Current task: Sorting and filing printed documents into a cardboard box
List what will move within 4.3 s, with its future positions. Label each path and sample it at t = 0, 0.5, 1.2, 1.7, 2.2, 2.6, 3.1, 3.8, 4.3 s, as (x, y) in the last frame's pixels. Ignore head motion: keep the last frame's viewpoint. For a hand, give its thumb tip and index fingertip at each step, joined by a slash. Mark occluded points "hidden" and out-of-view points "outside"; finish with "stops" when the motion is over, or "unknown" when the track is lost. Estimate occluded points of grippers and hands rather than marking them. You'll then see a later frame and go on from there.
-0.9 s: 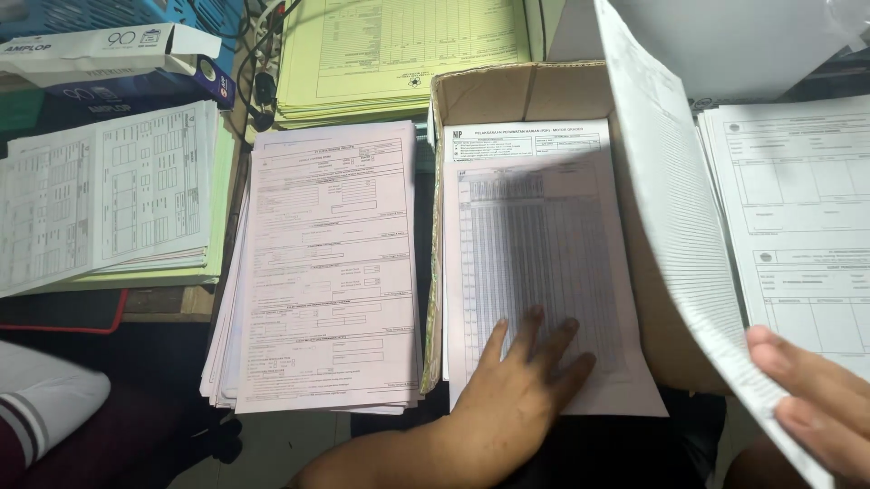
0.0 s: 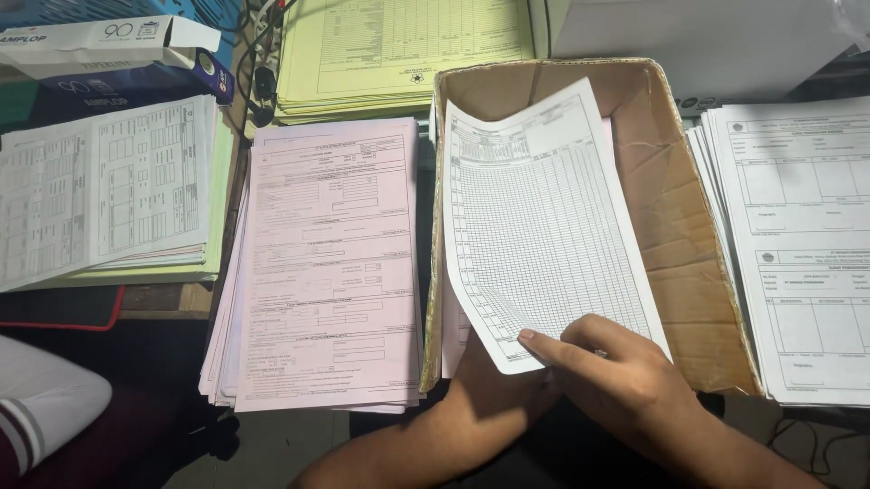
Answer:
pink form with boxed sections: (330, 262) (330, 262) (330, 262) (330, 262) (330, 262) (330, 262) (330, 262) (347, 244) (338, 249)
white form with two tables: (809, 244) (809, 244) (809, 244) (809, 244) (809, 244) (809, 244) (809, 244) outside (821, 246)
left hand: (559, 354)/(569, 319) outside/(608, 486) (493, 485)/(519, 466) (411, 378)/(402, 315) (460, 380)/(429, 268) (458, 405)/(440, 278) (364, 414)/(356, 356) (336, 384)/(345, 361) (336, 368)/(328, 359)
right hand: (554, 363)/(527, 336) (537, 375)/(514, 352) (552, 389)/(524, 316) (769, 405)/(797, 352) (779, 309)/(731, 230) (774, 325)/(712, 246) (755, 326)/(793, 309) (830, 291)/(832, 295) (789, 355)/(782, 319)

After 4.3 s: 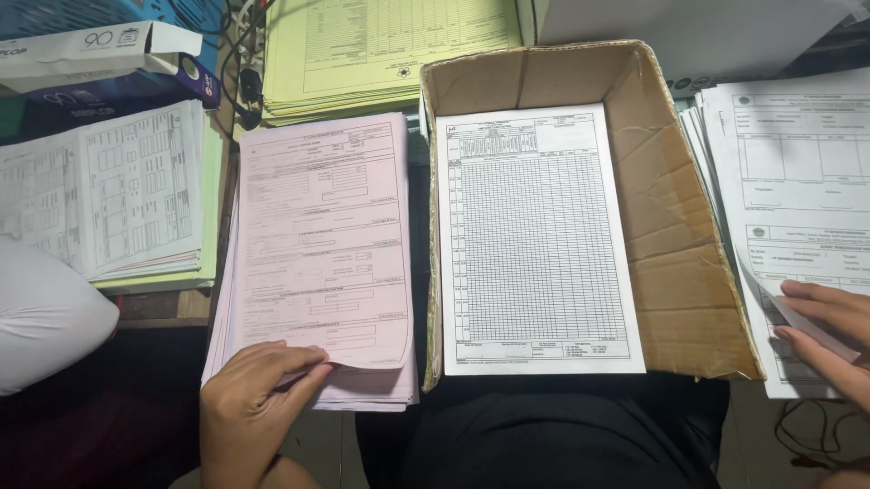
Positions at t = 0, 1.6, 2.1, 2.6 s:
pink form with boxed sections: (325, 249) (486, 244) (541, 232) (535, 233)
white form with two tables: (806, 224) (790, 225) (751, 209) (665, 175)
left hand: (330, 368)/(322, 359) (564, 377)/(548, 379) (559, 358)/(577, 313) (576, 369)/(569, 306)

